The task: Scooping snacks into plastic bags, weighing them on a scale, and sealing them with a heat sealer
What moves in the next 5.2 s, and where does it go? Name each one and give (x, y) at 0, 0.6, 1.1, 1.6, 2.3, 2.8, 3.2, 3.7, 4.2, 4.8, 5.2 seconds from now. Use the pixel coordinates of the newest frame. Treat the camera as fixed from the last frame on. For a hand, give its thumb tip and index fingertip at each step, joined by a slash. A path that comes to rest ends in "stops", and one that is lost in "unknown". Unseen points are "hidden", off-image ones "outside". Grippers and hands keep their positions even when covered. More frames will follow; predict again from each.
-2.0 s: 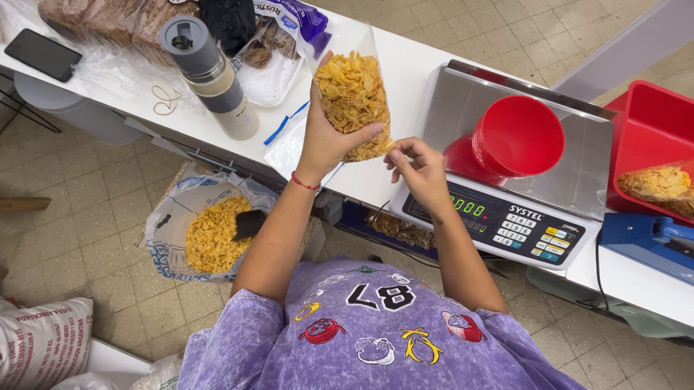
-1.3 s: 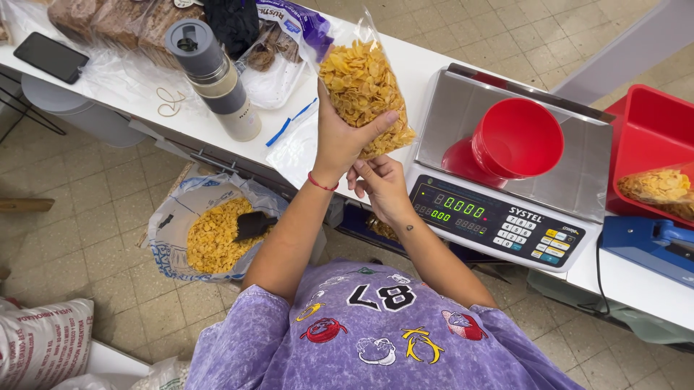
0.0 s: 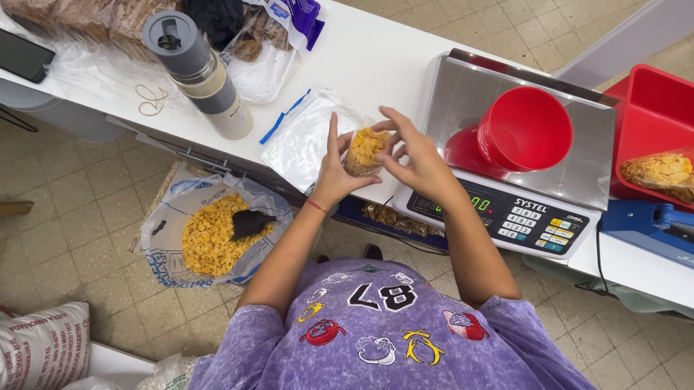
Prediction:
clear plastic bag of corn flakes: (367, 149) (355, 153) (368, 150) (363, 151) (364, 152) (368, 151) (368, 152) (363, 156) (366, 161) (370, 159) (375, 165)
left hand: (382, 182)/(329, 115) (382, 185)/(337, 121) (384, 181)/(340, 119) (383, 180)/(369, 120) (345, 144)/(336, 145) (365, 152)/(346, 151) (362, 145)/(350, 150) (362, 141)/(362, 142) (364, 144)/(362, 147) (368, 158)/(363, 147) (377, 167)/(378, 148)
right hand: (381, 157)/(383, 106) (372, 147)/(369, 150) (400, 137)/(403, 140) (385, 141)/(391, 144) (402, 131)/(407, 137) (388, 149)/(392, 146) (389, 146)/(396, 148) (371, 149)/(395, 155) (375, 148)/(397, 158) (380, 151)/(377, 142) (377, 157)/(380, 154)

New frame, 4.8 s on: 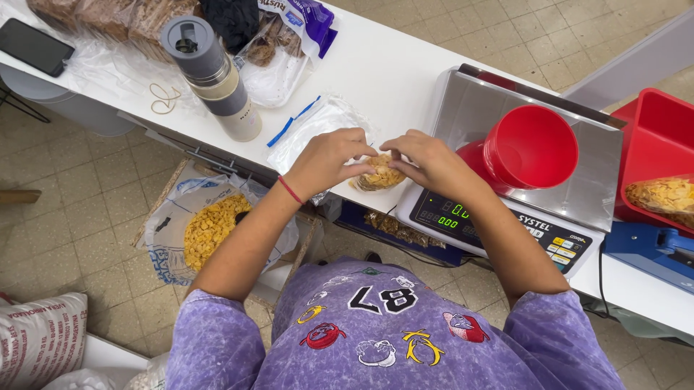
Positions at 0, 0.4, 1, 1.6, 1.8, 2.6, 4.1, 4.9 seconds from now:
clear plastic bag of corn flakes: (378, 172) (383, 179) (380, 173) (424, 180) (463, 223) outside outside outside
left hand: (376, 171)/(372, 161) (385, 181)/(387, 162) (377, 161)/(379, 158) (430, 166)/(422, 166) (482, 206)/(468, 204) outside outside outside
right hand: (388, 165)/(387, 156) (386, 171)/(388, 168) (388, 161)/(390, 158) (441, 162)/(445, 162) (493, 199)/(500, 204) outside outside outside

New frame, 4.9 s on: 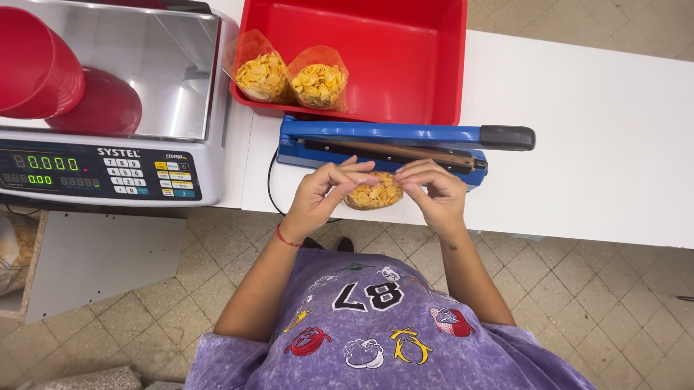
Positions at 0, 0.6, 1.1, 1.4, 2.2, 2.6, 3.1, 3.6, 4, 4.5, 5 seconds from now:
clear plastic bag of corn flakes: (374, 192) (370, 195) (382, 208) (383, 226) (391, 216) (388, 204) (387, 215) (383, 199) stops
left hand: (355, 184)/(356, 193) (386, 195)/(385, 179) (386, 212)/(384, 211) (391, 222)/(387, 222) (375, 191)/(372, 192) (364, 166)/(358, 170) (363, 209)/(359, 175) (396, 206)/(384, 176) (401, 209)/(383, 175) (392, 201)/(383, 176) (392, 200)/(384, 176)
right hand: (400, 183)/(401, 184) (386, 188)/(388, 180) (388, 205)/(389, 202) (394, 212)/(393, 212) (411, 192)/(413, 192) (410, 168)/(419, 172) (402, 195)/(414, 200) (408, 164)/(419, 165) (406, 155)/(419, 156) (406, 150)/(422, 157) (415, 172)/(404, 160)

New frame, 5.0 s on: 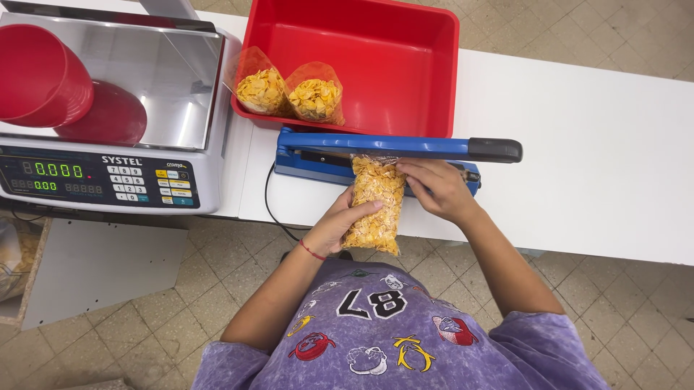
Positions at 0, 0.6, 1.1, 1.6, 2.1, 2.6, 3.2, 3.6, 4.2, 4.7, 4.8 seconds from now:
left hand: (384, 204)/(378, 182) (381, 204)/(377, 184) (377, 196)/(375, 184) (382, 231)/(369, 190) (384, 249)/(381, 189) (375, 240)/(383, 202) (381, 219)/(372, 202) (370, 205)/(357, 196) (362, 206)/(349, 196) (361, 211)/(345, 203) (358, 206)/(344, 203)
right hand: (407, 177)/(396, 166) (382, 178)/(353, 160) (374, 191)/(347, 160) (375, 180)/(356, 157) (421, 187)/(418, 173) (407, 204)/(407, 201) (408, 199)/(408, 198) (414, 197)/(413, 195) (409, 198)/(409, 196) (406, 200)/(406, 198) (403, 201)/(403, 201)

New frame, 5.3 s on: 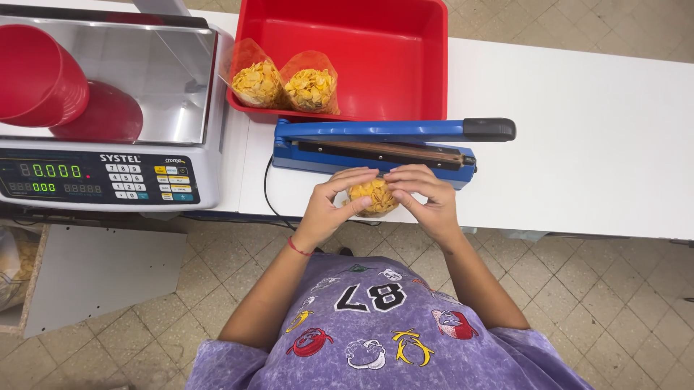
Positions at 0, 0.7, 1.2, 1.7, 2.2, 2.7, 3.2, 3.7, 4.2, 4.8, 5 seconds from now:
left hand: (374, 201)/(376, 175) (359, 188)/(360, 186) (347, 186)/(343, 184) (374, 199)/(378, 180) (380, 197)/(384, 182) (380, 202)/(384, 192) (377, 224)/(380, 167) (391, 209)/(386, 181) (376, 259)/(380, 193) (362, 220)/(388, 201) (381, 192)/(400, 188)
right hand: (390, 192)/(387, 187) (397, 185)/(401, 183) (385, 190)/(387, 185) (396, 188)/(395, 184) (401, 206)/(400, 178) (386, 196)/(389, 194) (391, 193)/(390, 191) (395, 158)/(398, 158) (391, 151)/(394, 148) (384, 141)/(394, 142) (387, 141)/(398, 144)

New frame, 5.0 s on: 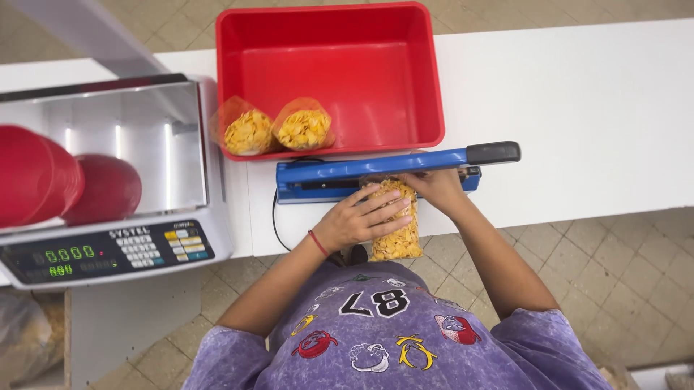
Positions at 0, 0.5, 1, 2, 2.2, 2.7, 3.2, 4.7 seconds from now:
left hand: (393, 225)/(412, 221) (398, 234)/(413, 231) (400, 231)/(414, 228) (391, 226)/(414, 212) (374, 227)/(392, 185) (370, 223)/(379, 176) (373, 222)/(385, 178) (367, 217)/(366, 172)
right hand: (390, 170)/(401, 170) (391, 171)/(399, 172) (409, 167)/(408, 150) (419, 165)/(422, 166) (419, 166)/(420, 165) (422, 170)/(424, 168) (424, 170)/(423, 170) (442, 183)/(426, 175)

